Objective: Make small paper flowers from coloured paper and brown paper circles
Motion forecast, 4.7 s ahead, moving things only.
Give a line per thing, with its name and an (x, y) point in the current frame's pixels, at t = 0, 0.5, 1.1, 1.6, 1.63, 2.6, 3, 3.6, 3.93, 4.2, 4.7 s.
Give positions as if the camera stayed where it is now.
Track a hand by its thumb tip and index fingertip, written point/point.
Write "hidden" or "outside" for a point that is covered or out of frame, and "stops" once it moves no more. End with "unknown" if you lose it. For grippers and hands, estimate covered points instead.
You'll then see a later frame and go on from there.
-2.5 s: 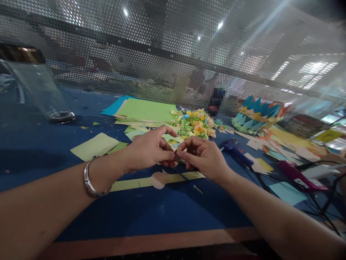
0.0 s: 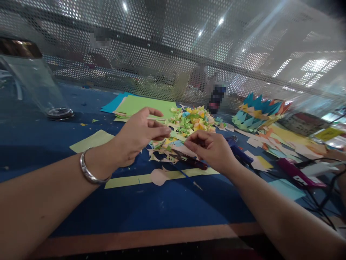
green paper strip with pink circle: (158, 177) (158, 177) (158, 173) (158, 174) (159, 175) (160, 186) stops
thin blue quilling tool: (188, 177) hidden hidden hidden hidden (190, 148) (189, 148) (187, 151) stops
tiny yellow paper strip: (170, 131) (163, 121) (164, 124) (165, 125) (165, 125) (174, 144) (173, 146) (172, 152) (168, 152) (171, 149) (174, 148)
left hand: (172, 129)/(164, 117) (165, 116)/(156, 113) (168, 120)/(163, 121) (167, 120)/(162, 121) (166, 120)/(162, 121) (178, 145)/(176, 142) (181, 139)/(175, 149) (180, 145)/(173, 157) (176, 146)/(173, 154) (175, 146)/(173, 150) (175, 147)/(177, 147)
right hand: (184, 143)/(187, 148) (184, 171)/(186, 173) (188, 162)/(190, 164) (192, 168)/(191, 170) (193, 168)/(192, 170) (197, 152)/(198, 153) (197, 154)/(198, 154) (198, 157)/(198, 157) (195, 156)/(194, 156) (191, 155)/(192, 157) (192, 153)/(194, 156)

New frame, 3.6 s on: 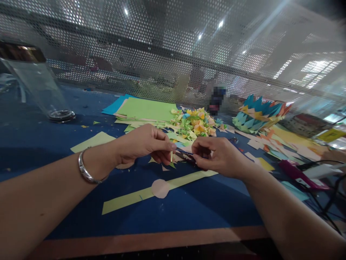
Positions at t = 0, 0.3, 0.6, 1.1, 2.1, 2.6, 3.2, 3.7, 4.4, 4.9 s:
thin blue quilling tool: (187, 153) (186, 153) (184, 153) (186, 151) (182, 156) (183, 153) (188, 167) (192, 181) stops
tiny yellow paper strip: (171, 155) (168, 154) (171, 151) (174, 151) (172, 151) (172, 151) (163, 134) (173, 152) (174, 156) (180, 153)
left hand: (180, 147)/(173, 160) (176, 148)/(173, 156) (175, 149)/(173, 152) (175, 150)/(177, 149) (173, 156)/(174, 150) (173, 154)/(176, 141) (167, 133)/(166, 123) (179, 154)/(179, 125) (176, 166)/(185, 126) (184, 157)/(182, 135)
right hand: (198, 159)/(198, 160) (195, 158)/(194, 158) (191, 157)/(192, 159) (192, 155)/(194, 159) (188, 160)/(193, 162) (188, 155)/(193, 160) (190, 154)/(195, 160) (186, 154)/(185, 156) (180, 161)/(177, 160) (183, 153)/(181, 154)

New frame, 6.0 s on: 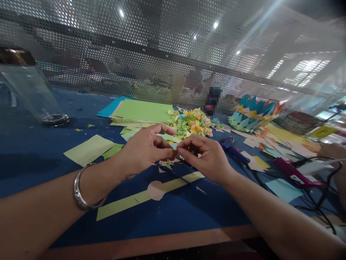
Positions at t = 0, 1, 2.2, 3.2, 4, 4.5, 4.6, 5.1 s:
small green paper flower: hidden hidden (154, 140) (178, 142) (181, 145) (182, 148) stops
left hand: (179, 152)/(175, 135) (176, 154)/(178, 138) (156, 139)/(154, 139) (176, 143)/(167, 143) (182, 149)/(177, 143) (181, 153)/(179, 143) (181, 153)/(179, 144) (176, 151)/(176, 150)

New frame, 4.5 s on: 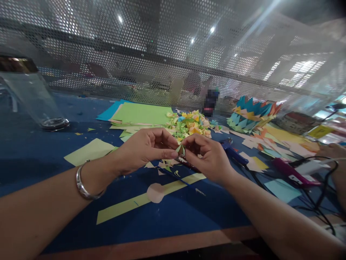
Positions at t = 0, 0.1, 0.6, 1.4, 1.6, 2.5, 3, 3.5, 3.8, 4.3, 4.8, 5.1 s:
small green paper flower: (181, 150) (181, 150) (179, 152) (178, 151) (175, 151) (170, 162) (178, 155) (179, 154) (178, 156) stops
left hand: (180, 155)/(177, 145) (180, 155)/(177, 146) (175, 154)/(175, 152) (177, 147)/(174, 146) (177, 149)/(174, 149) (172, 160)/(176, 155) (168, 148)/(173, 152) (170, 151)/(176, 151) (173, 157)/(174, 154) (169, 154)/(170, 155) (172, 158)/(172, 157) (172, 156)/(174, 156)
right hand: (183, 153)/(182, 150) (183, 153)/(182, 150) (182, 154)/(180, 151) (181, 154)/(180, 152) (180, 157)/(179, 155) (176, 174)/(170, 168) (181, 158)/(181, 152) stops

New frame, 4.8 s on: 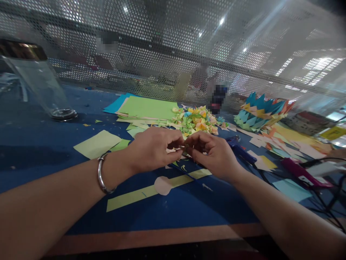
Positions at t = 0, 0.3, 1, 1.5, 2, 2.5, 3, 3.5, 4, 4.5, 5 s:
left hand: (180, 152)/(180, 150) (181, 150)/(182, 150) (183, 148)/(184, 148) (183, 145)/(181, 147) (185, 144)/(184, 145) (181, 148)/(179, 149) (182, 148)/(181, 149) (177, 150)/(179, 151) (176, 152)/(176, 152) (177, 153)/(178, 155) (177, 146)/(176, 148)
right hand: (187, 150)/(186, 147) (188, 150)/(187, 146) (189, 151)/(188, 147) (188, 150)/(187, 147) (190, 147)/(188, 145) (190, 150)/(185, 147) (190, 148)/(188, 148) (189, 150)/(186, 152) (188, 151)/(184, 155) (188, 152)/(184, 155) (197, 149)/(196, 148)

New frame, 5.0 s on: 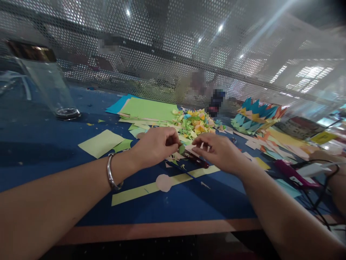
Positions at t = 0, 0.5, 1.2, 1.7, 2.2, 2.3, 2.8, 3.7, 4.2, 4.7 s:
blue hot glue gun: (234, 148) (232, 147) (234, 142) (237, 136) (226, 151) (226, 151) (222, 153) (221, 153) (239, 145) (239, 148)
small green paper flower: (181, 148) (175, 135) (175, 140) (177, 145) (179, 149) (180, 149) (179, 150) (179, 150) (180, 139) (177, 133)
pale pink paper scrap: hidden (213, 154) (218, 161) (227, 175) stops
left hand: (178, 146)/(177, 147) (173, 135)/(172, 135) (174, 137)/(173, 137) (174, 144)/(176, 143) (176, 146)/(179, 146) (176, 147)/(179, 147) (176, 148)/(180, 148) (176, 148)/(180, 148) (180, 138)/(178, 137) (176, 133)/(174, 131)
right hand: (196, 149)/(195, 148) (231, 151)/(235, 148) unknown

